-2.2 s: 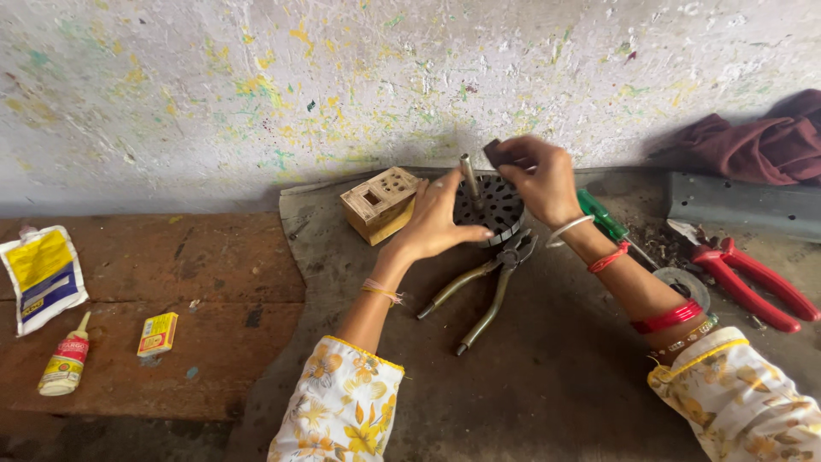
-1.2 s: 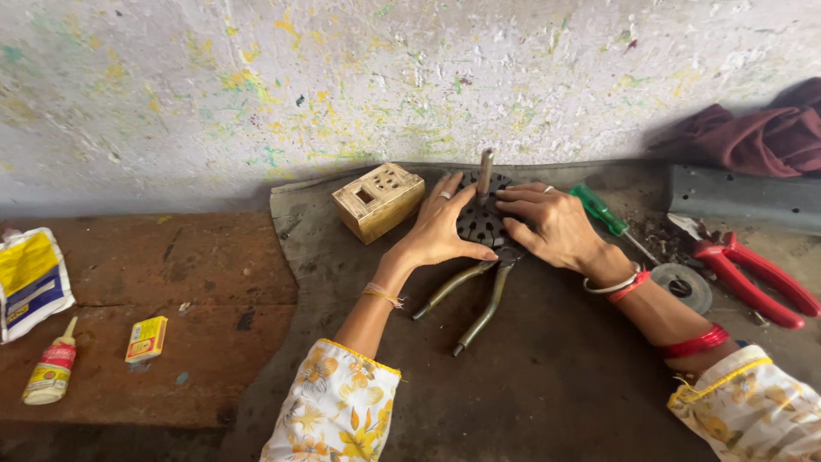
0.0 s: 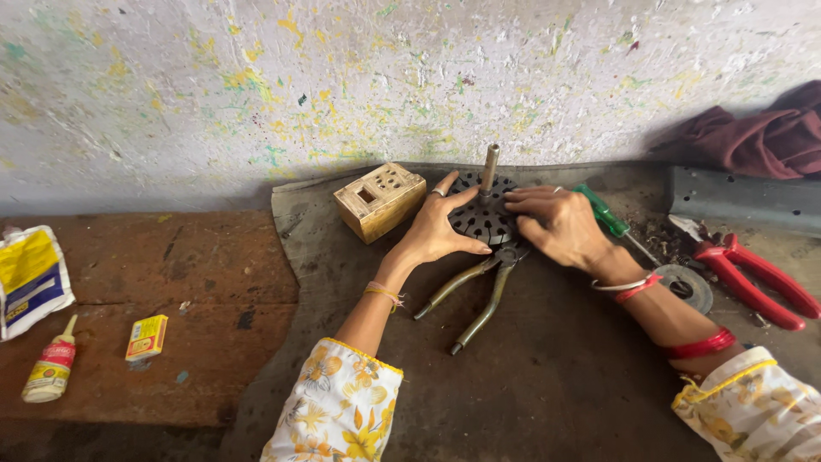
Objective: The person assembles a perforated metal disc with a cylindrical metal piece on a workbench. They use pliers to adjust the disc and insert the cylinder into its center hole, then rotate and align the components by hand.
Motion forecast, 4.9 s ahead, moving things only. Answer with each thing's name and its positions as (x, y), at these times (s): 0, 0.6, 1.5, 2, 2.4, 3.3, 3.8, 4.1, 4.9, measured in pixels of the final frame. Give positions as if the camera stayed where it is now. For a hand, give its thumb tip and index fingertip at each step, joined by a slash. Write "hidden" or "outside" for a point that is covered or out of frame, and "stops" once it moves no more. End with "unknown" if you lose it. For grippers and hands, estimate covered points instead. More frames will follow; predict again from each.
left hand: (484, 255)/(476, 190) (482, 253)/(478, 187) (477, 251)/(475, 185) (482, 255)/(476, 185) (482, 255)/(477, 185) (482, 255)/(478, 186) (481, 254)/(476, 186) (480, 253)/(471, 182) (522, 254)/(506, 220)
right hand: (523, 221)/(509, 206) (488, 244)/(487, 228) (480, 251)/(478, 236) (490, 240)/(486, 228) (490, 240)/(486, 227) (491, 231)/(490, 222) (502, 221)/(496, 213) (484, 246)/(479, 230) (508, 179)/(496, 169)

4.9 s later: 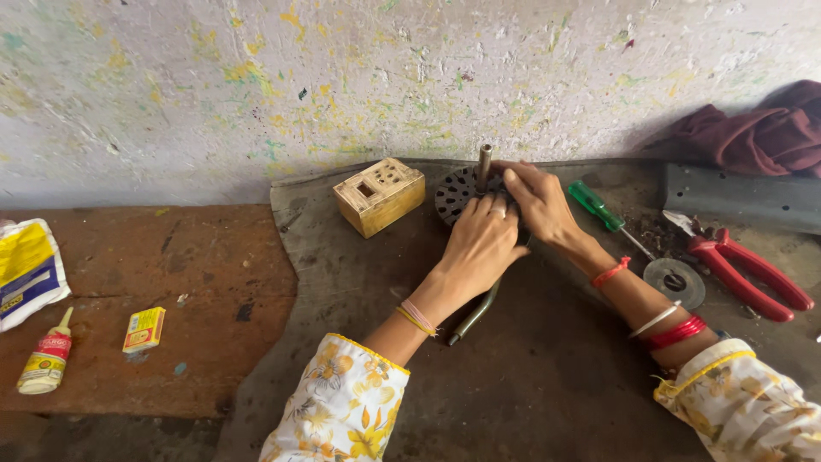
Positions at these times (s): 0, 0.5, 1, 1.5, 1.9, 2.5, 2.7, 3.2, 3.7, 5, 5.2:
perforated metal disc with shaft: (475, 195) (477, 203) (489, 203) (483, 213) (484, 202) (483, 200) (484, 201) (483, 201) (483, 205) (482, 206) (475, 207)
left hand: (522, 248)/(506, 214) (464, 232)/(461, 228) (492, 246)/(467, 188) (475, 252)/(458, 179) (470, 246)/(460, 190) (470, 245)/(459, 188) (472, 247)/(460, 188) (483, 243)/(463, 186) (492, 248)/(465, 165) (496, 262)/(460, 161) (485, 257)/(444, 161)
right hand: (508, 173)/(496, 164) (484, 184)/(479, 149) (489, 167)/(491, 152) (476, 180)/(471, 171) (536, 182)/(535, 185) (540, 186)/(527, 185) (509, 167)/(516, 146) (509, 184)/(512, 165) (479, 180)/(479, 138) (490, 177)/(496, 162) (492, 181)/(498, 165)

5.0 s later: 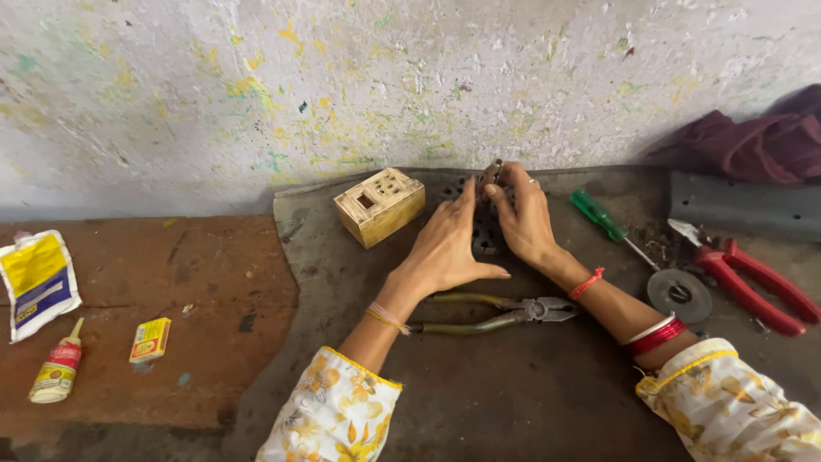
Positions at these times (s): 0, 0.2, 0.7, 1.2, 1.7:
right hand: (490, 187)/(495, 172) (492, 191)/(497, 176) (494, 193)/(501, 176) (496, 194)/(503, 173) (521, 178)/(523, 165)

